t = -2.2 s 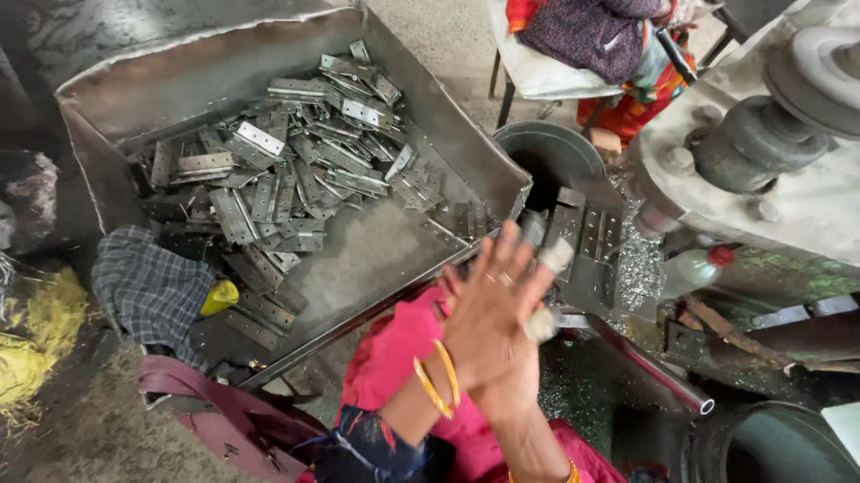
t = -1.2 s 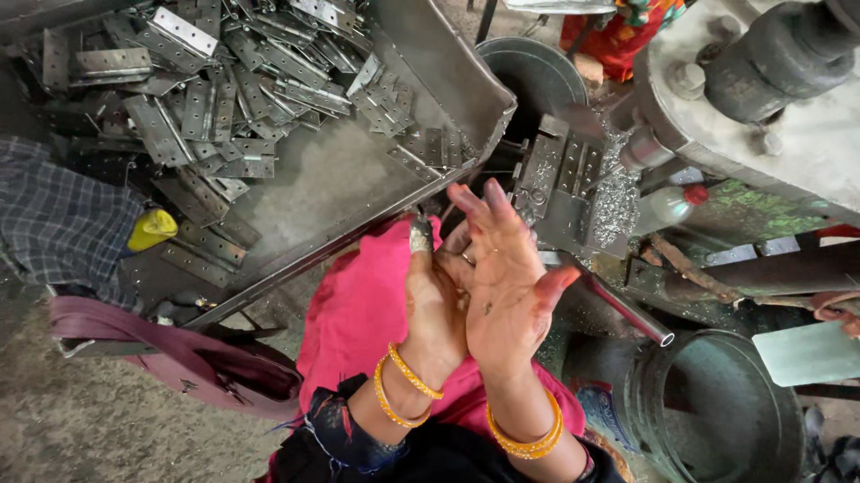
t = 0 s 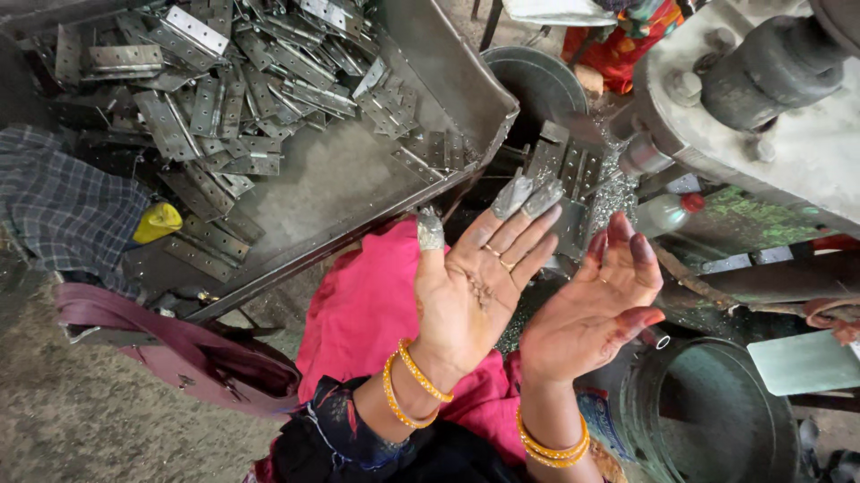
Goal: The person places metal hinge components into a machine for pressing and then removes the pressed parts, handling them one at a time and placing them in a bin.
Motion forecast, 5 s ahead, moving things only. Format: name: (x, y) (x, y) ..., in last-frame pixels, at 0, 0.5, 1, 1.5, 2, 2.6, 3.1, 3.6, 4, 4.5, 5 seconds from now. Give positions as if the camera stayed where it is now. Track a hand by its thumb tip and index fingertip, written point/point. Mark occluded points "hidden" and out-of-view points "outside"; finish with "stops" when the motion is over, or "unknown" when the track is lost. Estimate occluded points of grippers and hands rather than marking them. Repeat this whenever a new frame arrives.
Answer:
metal machine lever handle: (642, 330) (591, 305) (597, 302) (596, 301) (596, 305) (585, 289) (581, 287) (598, 293) (589, 294) (584, 307) (584, 307)
steel hinge: hidden hidden hidden hidden hidden hidden hidden (425, 131) (424, 139) (413, 127) (389, 112)
left hand: (431, 217)/(511, 202) (624, 269)/(675, 231) (421, 149)/(383, 124) (390, 132)/(347, 107) (393, 108)/(377, 98) (383, 145)/(379, 127) (445, 165)/(440, 154) (424, 161)/(419, 148) (423, 163)/(419, 150) (416, 141)/(414, 116) (389, 133)/(380, 119)
right hand: (665, 320)/(636, 247) (611, 268)/(630, 262) (616, 290)/(630, 285) (627, 286)/(639, 283) (630, 293)/(640, 291) (616, 283)/(624, 277) (608, 286)/(618, 296) (629, 293)/(636, 287) (621, 294)/(634, 289) (608, 302)/(622, 300) (617, 306)/(628, 299)

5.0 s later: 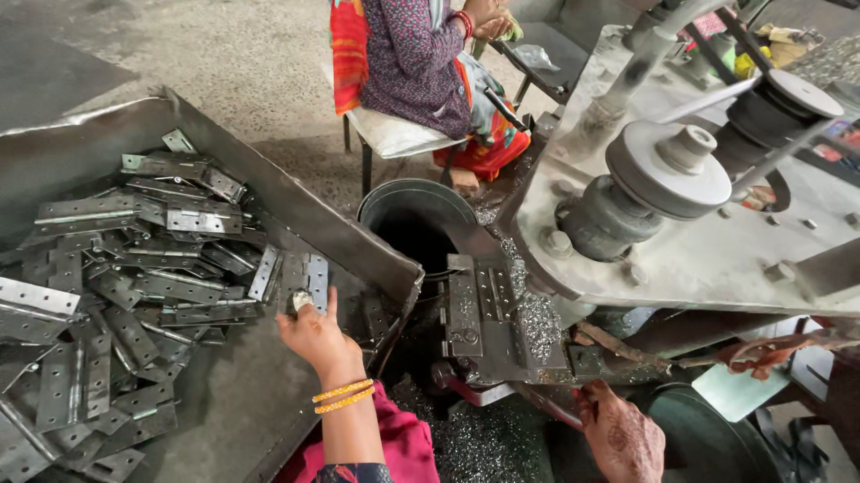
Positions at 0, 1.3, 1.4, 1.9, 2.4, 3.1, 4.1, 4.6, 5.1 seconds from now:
metal machine lever handle: (554, 409) (551, 408) (553, 411) (553, 409) (558, 399) (534, 429) (530, 425) (559, 428) (563, 420)
steel hinge: (496, 294) (496, 294) (496, 294) (496, 294) (496, 294) (504, 260) hidden hidden hidden
steel hinge: (304, 283) (307, 263) (319, 266) (500, 351) (499, 333) (502, 304) (494, 290) (502, 311) (497, 343)
left hand: (310, 304)/(296, 292) (316, 300)/(292, 268) (327, 308)/(301, 273) (511, 362)/(511, 340) (520, 365)/(496, 329) (506, 341)/(492, 311) (493, 319)/(484, 295) (516, 357)/(494, 326) (507, 374)/(501, 342)
right hand: (583, 401)/(589, 388) (570, 392)/(578, 386) (568, 395)/(581, 397) (575, 401)/(581, 388) (560, 410)/(569, 398) (542, 457)/(553, 453) (548, 451)/(560, 441) (571, 438)/(581, 414) (584, 404)/(594, 382)

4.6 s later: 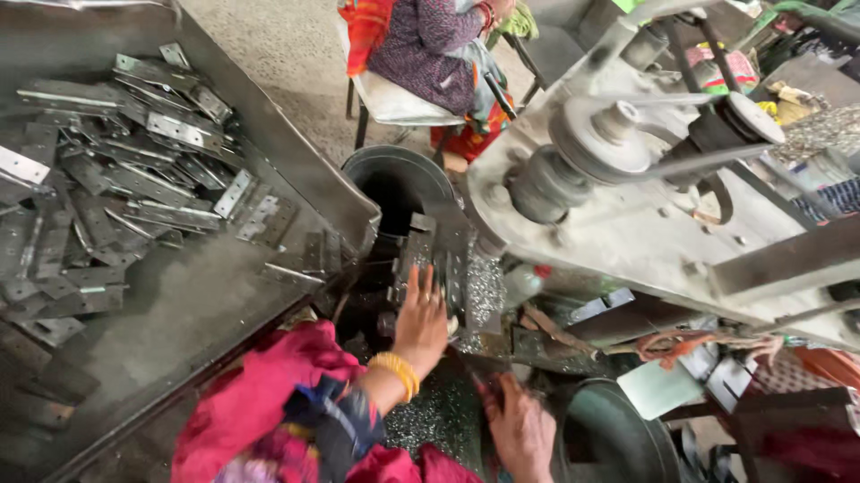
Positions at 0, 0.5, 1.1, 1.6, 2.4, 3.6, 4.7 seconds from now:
metal machine lever handle: (481, 389) (485, 381) (484, 378) (483, 370) (483, 375) (481, 370) (478, 370)
steel hinge: (446, 275) (437, 305) (440, 311) (447, 296) (445, 303) (445, 304) (439, 300)
left hand: (451, 318)/(437, 289) (442, 333)/(441, 305) (445, 294)/(446, 299) (446, 311)/(439, 291) (438, 310)/(438, 293) (451, 336)/(451, 311) (436, 333)/(438, 307)
right hand: (490, 399)/(504, 379) (506, 368)/(519, 351) (507, 367)/(519, 359) (509, 363)/(523, 355) (505, 362)/(517, 365) (510, 366)/(520, 357) (502, 362)/(512, 360)

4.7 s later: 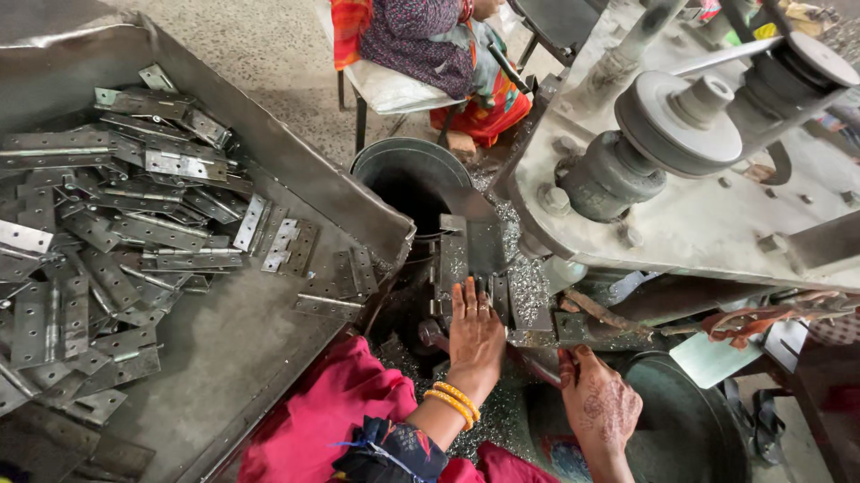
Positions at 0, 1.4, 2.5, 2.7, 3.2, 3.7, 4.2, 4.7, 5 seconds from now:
metal machine lever handle: (537, 369) (539, 368) (535, 356) (529, 357) (518, 384) (506, 381) stops
steel hinge: (484, 295) (487, 291) (486, 288) (484, 282) (490, 279) (481, 278) (485, 282) (482, 261) (483, 247)
left hand: (486, 332)/(484, 302) (486, 324)/(483, 291) (487, 321)/(477, 293) (483, 306)/(475, 285) (496, 306)/(478, 276) (486, 307)/(472, 278) (486, 305)/(475, 276) (473, 284)/(467, 263) (475, 280)/(469, 260)
right hand: (565, 359)/(573, 355) (567, 364)/(576, 350) (554, 356)/(562, 351) (551, 366)/(562, 359) (518, 409)/(535, 410) (519, 404)/(529, 402) (511, 408)/(524, 400) (514, 403)/(525, 398) (507, 410)/(521, 412)

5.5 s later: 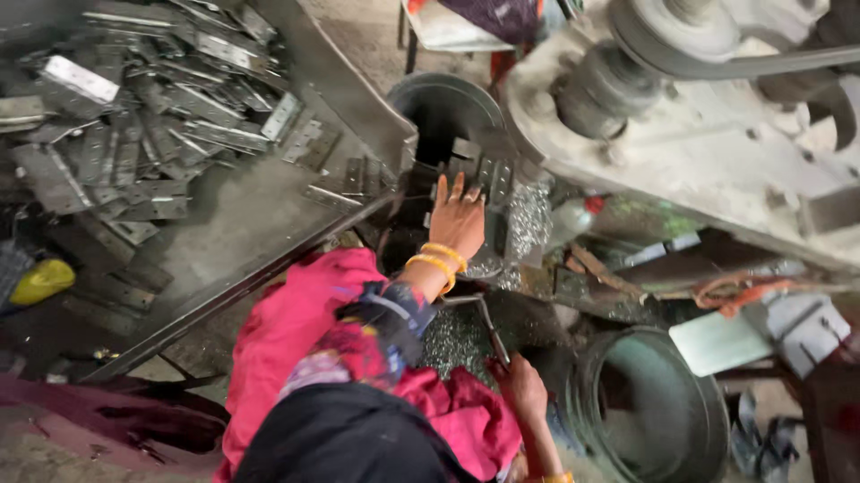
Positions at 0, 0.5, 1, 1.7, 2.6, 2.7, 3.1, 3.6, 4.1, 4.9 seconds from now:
metal machine lever handle: (493, 335) (502, 299) (518, 301) (504, 287) (508, 313) (507, 313) (507, 315) (508, 316) (502, 316) (479, 340)
steel hinge: (363, 176) (354, 181) (358, 184) (475, 235) (482, 233) (482, 234) (480, 236) (485, 233) (480, 227) (471, 218)
left hand: (477, 212)/(478, 190) (369, 197)/(351, 167) (359, 193)/(359, 173) (465, 264)/(476, 239) (483, 248)/(475, 224) (488, 256)/(483, 218) (479, 257)/(476, 228) (487, 247)/(479, 219) (486, 252)/(471, 225) (472, 240)/(468, 211)
right hand: (490, 361)/(508, 366) (525, 294)/(541, 288) (541, 293)/(556, 299) (524, 291)/(538, 293) (507, 333)/(530, 312) (506, 334)/(528, 315) (507, 335)/(527, 313) (506, 338)/(523, 323) (498, 334)/(515, 322) (478, 361)/(494, 367)

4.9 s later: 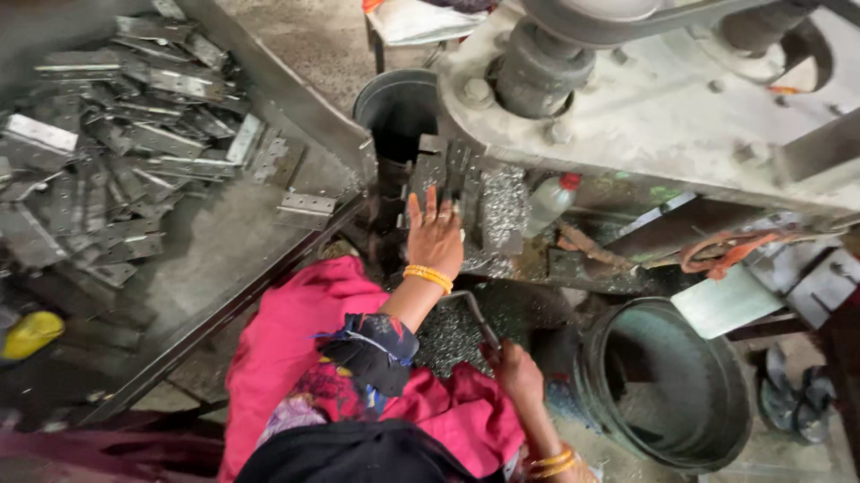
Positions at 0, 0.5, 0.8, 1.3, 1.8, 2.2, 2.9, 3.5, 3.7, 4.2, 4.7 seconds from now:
metal machine lever handle: (484, 326) (489, 327) (483, 324) (505, 290) (513, 294) (507, 288) (492, 282) stops
steel hinge: (456, 204) (466, 193) (453, 184) (467, 239) (479, 212) (472, 231) (466, 222) (472, 225) stops
left hand: (459, 227)/(452, 197) (460, 217)/(458, 203) (453, 194)/(448, 170) (464, 276)/(469, 247) (494, 234)/(492, 221) (477, 265)/(467, 240) (463, 251)/(464, 217) (470, 251)/(466, 216) (469, 248)/(466, 215) (485, 256)/(471, 221) (482, 266)/(469, 226)
right hand: (484, 347)/(503, 352) (488, 349)/(509, 350) (485, 351)/(501, 357) (518, 276)/(528, 260) (527, 280)/(542, 271) (526, 287)/(541, 272) (517, 291)/(530, 274) (500, 293)/(517, 277) (499, 301)/(515, 282) (502, 306)/(517, 287) (510, 298)/(527, 283)

